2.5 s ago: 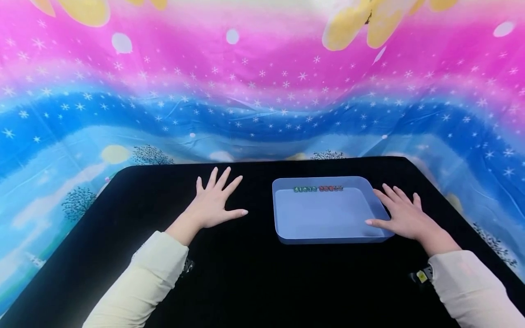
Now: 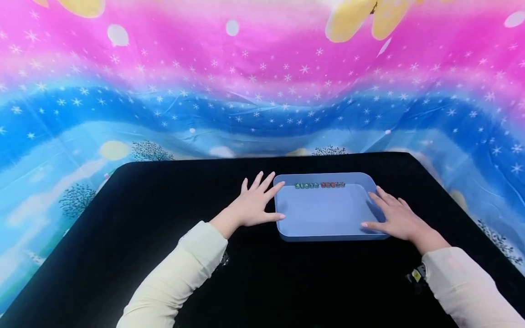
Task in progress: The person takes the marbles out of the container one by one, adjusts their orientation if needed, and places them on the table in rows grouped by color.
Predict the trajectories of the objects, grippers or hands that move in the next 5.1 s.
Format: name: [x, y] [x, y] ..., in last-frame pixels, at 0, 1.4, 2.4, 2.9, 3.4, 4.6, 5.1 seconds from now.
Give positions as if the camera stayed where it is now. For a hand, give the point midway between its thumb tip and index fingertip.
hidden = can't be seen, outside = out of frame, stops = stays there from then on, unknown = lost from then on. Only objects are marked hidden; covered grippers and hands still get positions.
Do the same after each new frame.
left hand: [288, 198] [301, 202] [302, 194] [303, 189] [302, 186] stops

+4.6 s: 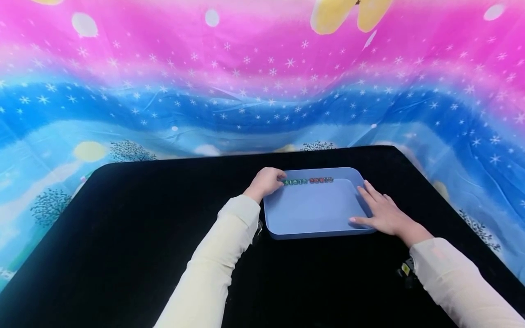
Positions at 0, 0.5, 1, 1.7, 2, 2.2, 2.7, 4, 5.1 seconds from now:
green glass marble: [286, 182] [286, 182] [286, 182] [286, 182] [285, 183] [286, 181] [284, 182] [258, 176] [244, 189]
left hand: [288, 180] [291, 181] [292, 182] [289, 184] [289, 185] [290, 184] [289, 184] [261, 177] [247, 188]

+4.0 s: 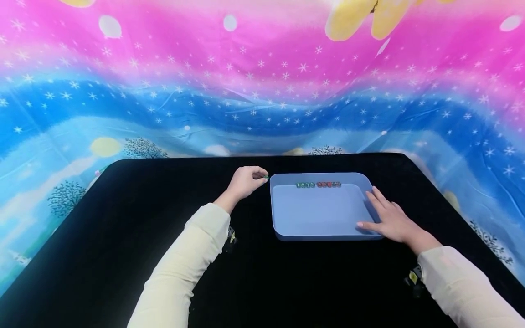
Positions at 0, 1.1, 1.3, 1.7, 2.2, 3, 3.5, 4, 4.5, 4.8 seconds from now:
green glass marble: [267, 177] [253, 189] stops
left hand: [270, 178] [256, 189] [257, 189] [256, 191] [256, 192] [257, 192] [258, 186] [266, 181] [280, 179] [285, 181]

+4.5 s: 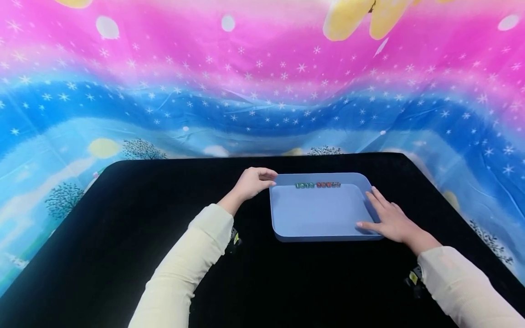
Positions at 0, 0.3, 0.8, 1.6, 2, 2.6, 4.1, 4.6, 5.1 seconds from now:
left hand: [279, 179] [284, 181] [293, 181] [299, 180] [301, 180] [304, 182] [303, 187] [302, 188] [300, 190]

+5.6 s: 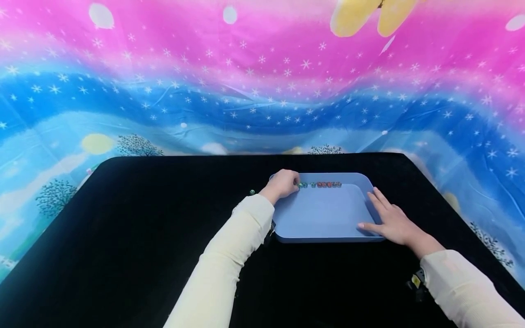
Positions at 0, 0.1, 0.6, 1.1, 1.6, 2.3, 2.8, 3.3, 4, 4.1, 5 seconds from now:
green glass marble: [298, 185] [298, 185] [299, 182] [302, 183] [295, 184] [282, 182] [274, 180] [266, 181] [244, 183] [242, 184] [233, 193]
left hand: [302, 186] [301, 185] [302, 182] [306, 183] [299, 185] [285, 183] [277, 181] [268, 182] [247, 183] [245, 183] [236, 193]

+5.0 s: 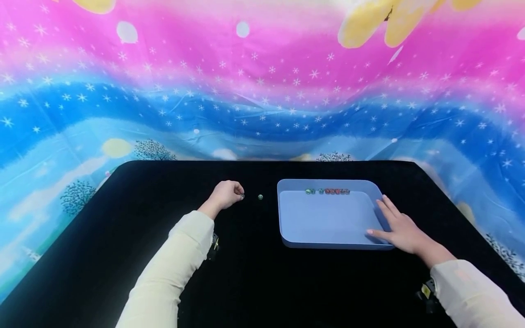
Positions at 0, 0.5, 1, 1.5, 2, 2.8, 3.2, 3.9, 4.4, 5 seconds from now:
left hand: [245, 197] [245, 197] [245, 197] [243, 196] [242, 193] [262, 187] [276, 186] [297, 185] [305, 186] [309, 189]

